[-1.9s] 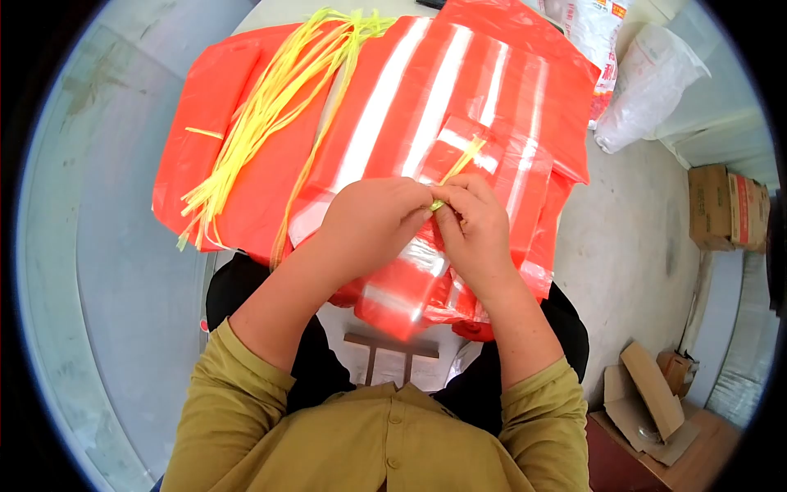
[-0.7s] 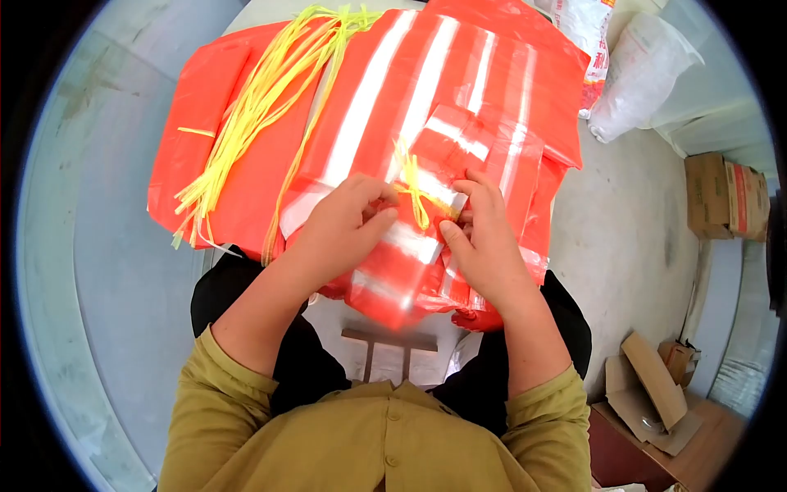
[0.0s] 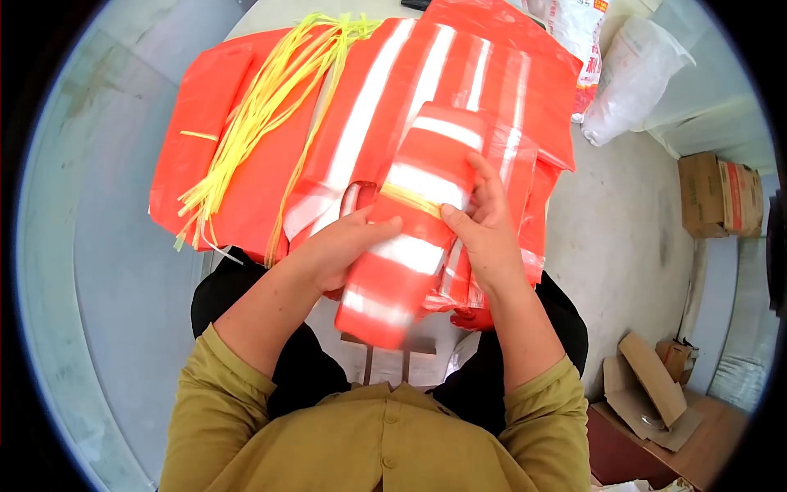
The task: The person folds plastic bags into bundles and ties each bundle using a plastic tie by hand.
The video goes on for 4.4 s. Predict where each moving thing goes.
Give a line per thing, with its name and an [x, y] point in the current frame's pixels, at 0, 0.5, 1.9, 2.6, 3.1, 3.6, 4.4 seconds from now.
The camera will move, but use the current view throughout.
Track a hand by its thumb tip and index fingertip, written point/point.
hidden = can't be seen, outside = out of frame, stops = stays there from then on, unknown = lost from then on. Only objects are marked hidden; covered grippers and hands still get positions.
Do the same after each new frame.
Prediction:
folded red and white striped plastic bag bundle: [413, 221] [426, 219] [428, 218] [424, 214] [440, 220] [451, 219] [593, 374]
yellow plastic tie: [412, 200] [421, 196] [427, 207] [420, 204] [439, 205] [451, 194] [605, 359]
left hand: [402, 224]/[408, 211] [403, 251]/[395, 211] [399, 263]/[396, 199] [393, 255]/[395, 193] [414, 257]/[403, 191] [418, 302]/[414, 222] [408, 241]/[424, 196]
right hand: [445, 200]/[464, 158] [438, 216]/[431, 178] [449, 218]/[454, 177] [424, 191]/[434, 152] [439, 255]/[449, 203] [452, 239]/[469, 196] [598, 392]/[616, 363]

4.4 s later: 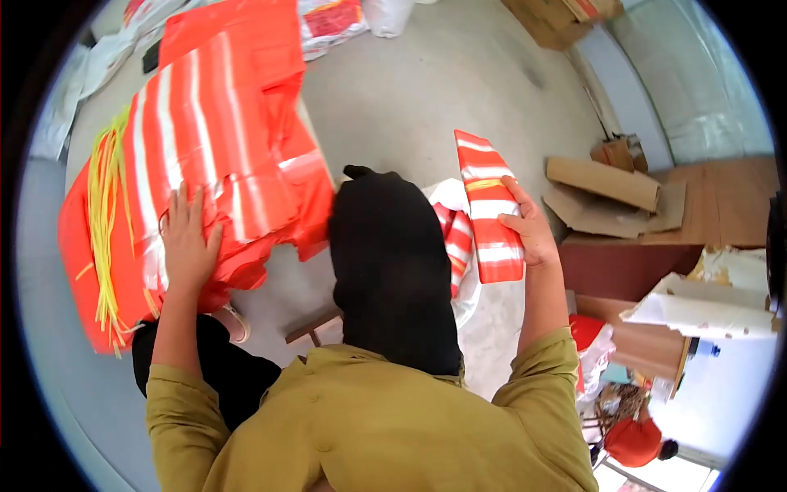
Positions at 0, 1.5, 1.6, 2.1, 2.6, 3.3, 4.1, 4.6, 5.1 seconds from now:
folded red and white striped plastic bag bundle: [491, 207] [442, 249] [440, 249] [445, 246] [447, 243] hidden hidden hidden hidden
yellow plastic tie: [486, 184] hidden hidden hidden [451, 265] hidden hidden hidden hidden
left hand: [214, 225]/[198, 188] [210, 223]/[199, 185] [211, 224]/[199, 185] [213, 223]/[200, 185] [214, 229]/[199, 190] [182, 227]/[174, 201] [176, 221]/[174, 200] [176, 193]/[177, 189] [125, 200]/[123, 196]
right hand: [499, 218]/[501, 179] [430, 241]/[440, 218] [423, 230]/[435, 206] [417, 251]/[424, 229] [414, 273]/[416, 259] [360, 129]/[352, 105] [196, 197]/[198, 191] [190, 189]/[189, 176] [181, 158]/[180, 163]

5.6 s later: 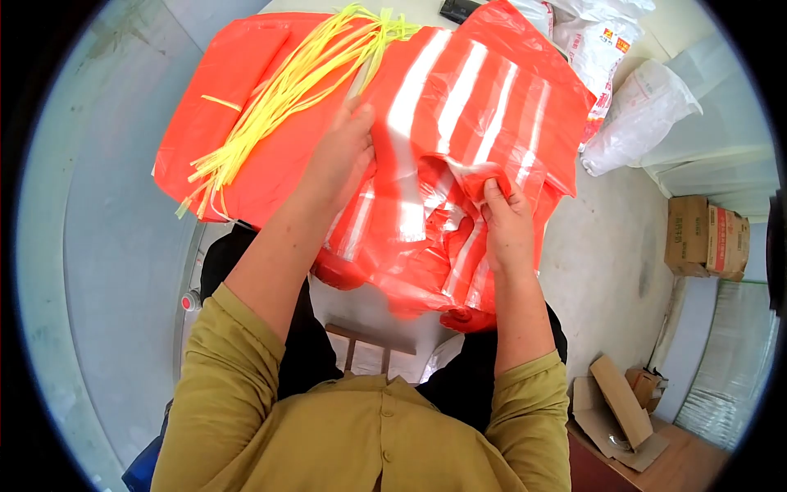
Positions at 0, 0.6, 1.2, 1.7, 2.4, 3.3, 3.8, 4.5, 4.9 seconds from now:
red and white striped plastic bag bundle: [453, 135] [443, 145] [435, 159] [437, 151] [444, 149] stops
left hand: [372, 104]/[370, 96] [351, 195]/[342, 147] [337, 231]/[352, 196] [346, 200]/[353, 185] [370, 186]/[373, 173] [401, 238]/[424, 228] [413, 213]/[419, 203] [395, 239]/[428, 232] [402, 241]/[423, 236]
right hand: [487, 179]/[473, 172] [452, 203]/[444, 197] [336, 288]/[315, 264] [374, 257]/[370, 226] [436, 222]/[441, 204] [440, 264]/[443, 252] [527, 233]/[538, 207] [501, 272]/[484, 254] [469, 240]/[459, 214]

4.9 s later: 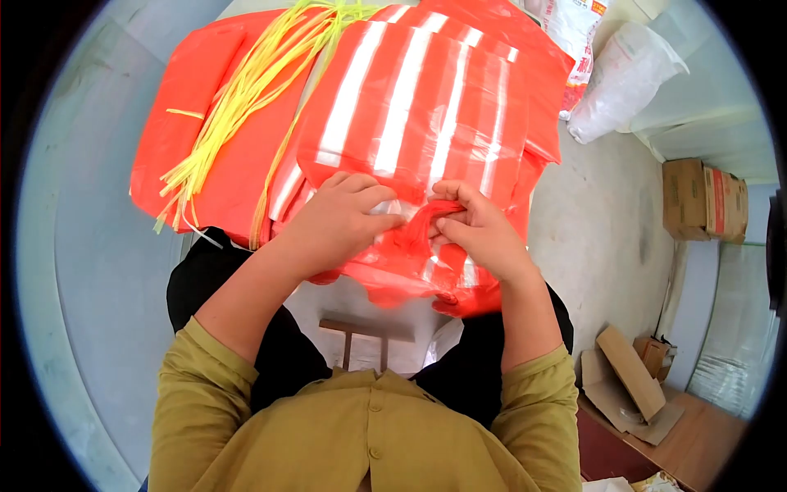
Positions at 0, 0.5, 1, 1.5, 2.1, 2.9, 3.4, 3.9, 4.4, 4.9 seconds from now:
red and white striped plastic bag bundle: [416, 129] [413, 126] [412, 126] [414, 122] [417, 119] [416, 117] [389, 157] stops
left hand: [370, 229]/[391, 222] [374, 234]/[383, 225] [378, 232]/[387, 222] [391, 203]/[383, 196] [388, 205]/[394, 186] [351, 190]/[360, 174] [317, 201]/[314, 192] [317, 190]/[310, 185] [299, 209]/[296, 189] [287, 216]/[306, 184]
right hand: [440, 221]/[428, 194] [423, 200]/[435, 197] [420, 198]/[428, 188] [451, 198]/[452, 189] [414, 230]/[411, 201] [432, 212]/[418, 187] [417, 195]/[420, 192] [464, 209]/[467, 192] [453, 238]/[459, 201] [489, 229]/[472, 197]

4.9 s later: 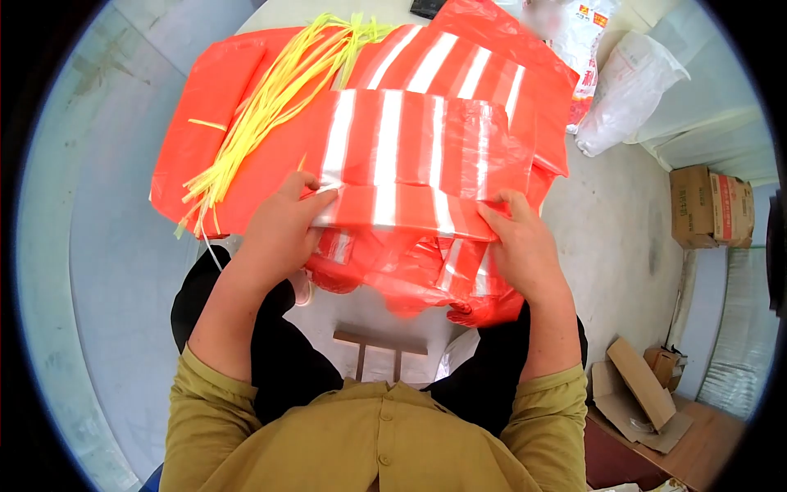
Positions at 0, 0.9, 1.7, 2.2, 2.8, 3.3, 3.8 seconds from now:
red and white striped plastic bag bundle: [408, 170] [412, 198] [416, 204] [412, 202] [409, 204] [413, 200] [407, 212]
left hand: [310, 225]/[329, 195] [313, 185]/[310, 187] [317, 186]/[305, 182] [365, 221]/[368, 187] [350, 243]/[376, 190] [331, 226]/[362, 188] [317, 222]/[339, 199]
right hand: [501, 239]/[485, 209] [501, 204]/[501, 210] [504, 211]/[515, 224] [422, 265]/[429, 216] [445, 256]/[449, 202] [456, 246]/[455, 203] [490, 240]/[481, 216]

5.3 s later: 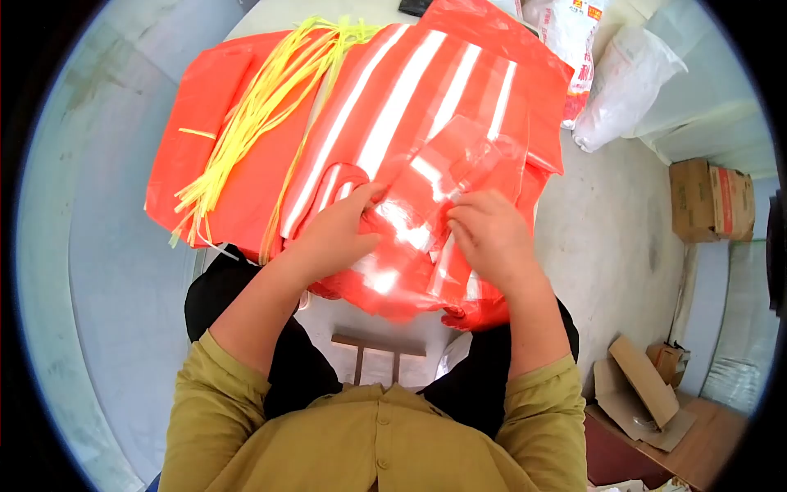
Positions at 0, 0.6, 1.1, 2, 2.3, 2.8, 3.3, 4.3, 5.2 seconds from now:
red and white striped plastic bag bundle: [421, 207] [416, 202] [415, 199] [420, 201] [417, 201] [405, 195] [407, 202] [420, 194] [404, 213]
yellow plastic tie: [296, 161] [296, 161] [296, 161] [296, 161] [296, 161] [296, 161] [296, 161] [296, 161] [302, 142]
left hand: [373, 239]/[378, 186] [392, 242]/[398, 177] [378, 240]/[406, 188] [381, 249]/[408, 213] [376, 256]/[407, 219] [411, 286]/[429, 236] [377, 230]/[377, 186] [380, 213]/[363, 168] [294, 184]/[285, 173]
right hand: [457, 224]/[455, 216] [415, 247]/[404, 236] [417, 226]/[421, 225] [419, 196]/[432, 143] [460, 164]/[479, 133] [417, 199]/[446, 139] [400, 206]/[448, 129] [415, 202]/[463, 144] [401, 215]/[447, 155]

